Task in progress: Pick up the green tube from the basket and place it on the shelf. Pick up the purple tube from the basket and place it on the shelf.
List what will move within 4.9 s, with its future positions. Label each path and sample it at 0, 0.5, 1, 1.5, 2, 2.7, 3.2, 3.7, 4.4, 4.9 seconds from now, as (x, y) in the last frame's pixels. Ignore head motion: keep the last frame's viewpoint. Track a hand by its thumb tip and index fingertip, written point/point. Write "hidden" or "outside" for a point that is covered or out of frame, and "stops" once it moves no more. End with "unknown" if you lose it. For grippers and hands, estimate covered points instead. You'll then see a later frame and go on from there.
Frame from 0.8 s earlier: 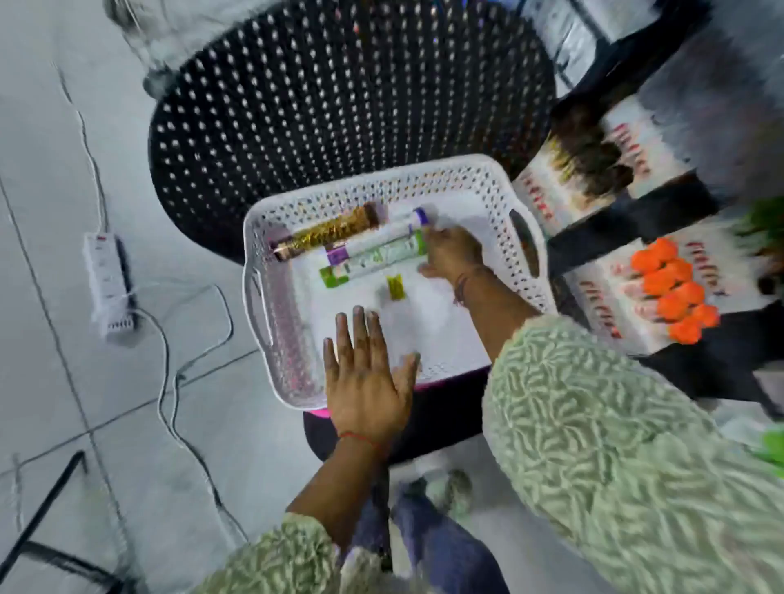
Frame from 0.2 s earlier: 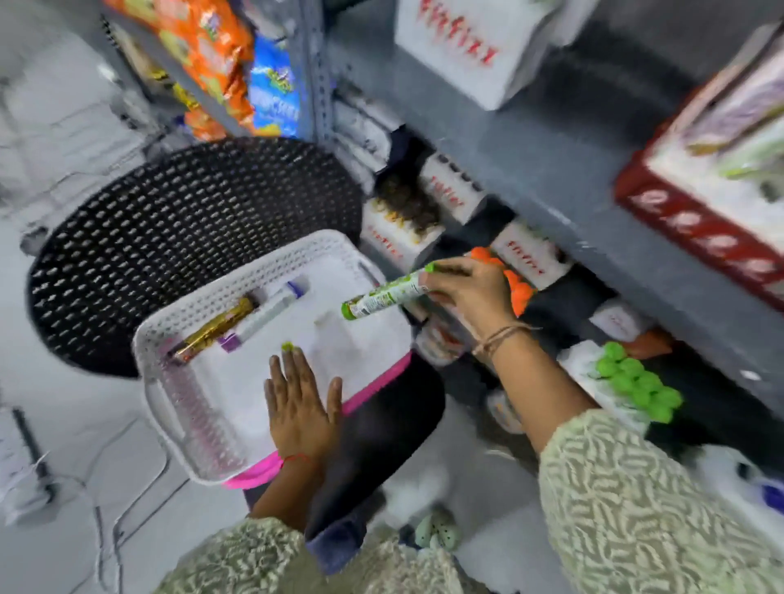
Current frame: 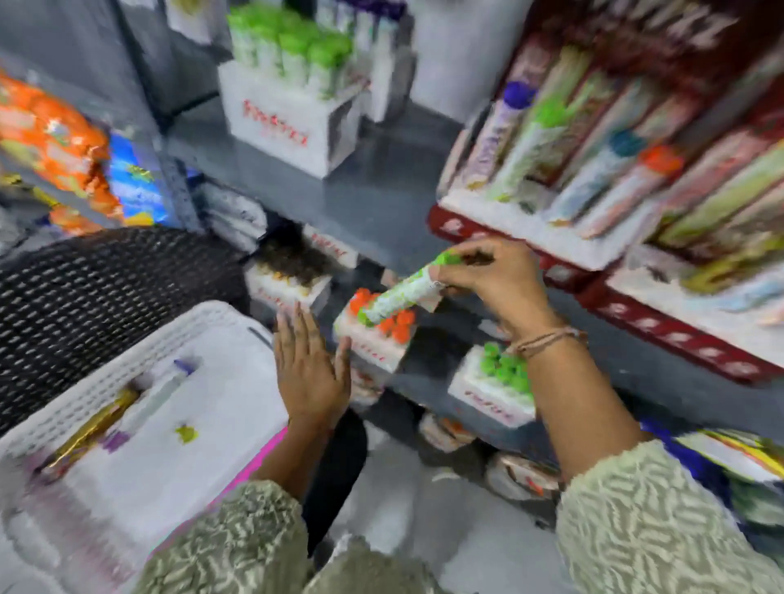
green-capped white tube: (408, 290) outside (783, 233) (770, 240) outside stops
purple-capped white tube: (149, 403) (149, 403) (149, 403) (149, 403) (149, 403) (170, 386) (308, 357) outside outside outside
left hand: (345, 329)/(307, 310) (607, 327)/(552, 279) (606, 329)/(555, 282) (611, 334)/(560, 280) (471, 337)/(432, 294) (222, 474)/(170, 467) (262, 400)/(220, 399) (587, 316)/(536, 281) (604, 333)/(550, 277) (607, 338)/(550, 276)
right hand: (431, 278)/(438, 269) outside outside outside (640, 243)/(592, 228) (203, 366)/(190, 345) (311, 342)/(315, 323) outside outside outside

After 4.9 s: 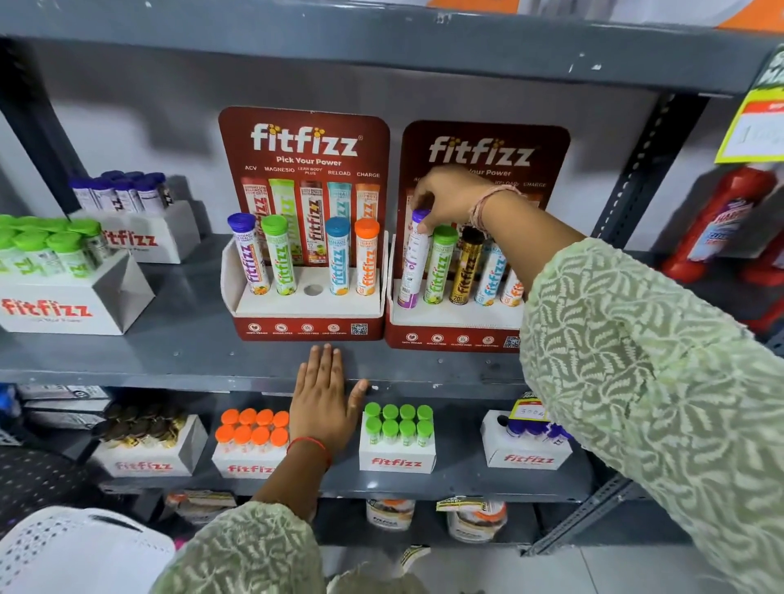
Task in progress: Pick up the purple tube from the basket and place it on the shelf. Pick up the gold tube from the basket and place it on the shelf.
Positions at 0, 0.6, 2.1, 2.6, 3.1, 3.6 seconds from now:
purple-capped white tube: (414, 257) (409, 252) hidden hidden (367, 264) (367, 264)
gold tube: outside outside outside outside (157, 335) (299, 245)
left hand: (365, 382)/(332, 347) (365, 381)/(333, 347) outside outside (158, 429)/(136, 430) (298, 370)/(274, 351)
right hand: (420, 231)/(413, 210) (442, 213)/(409, 221) outside outside (174, 305)/(165, 283) (303, 220)/(300, 196)

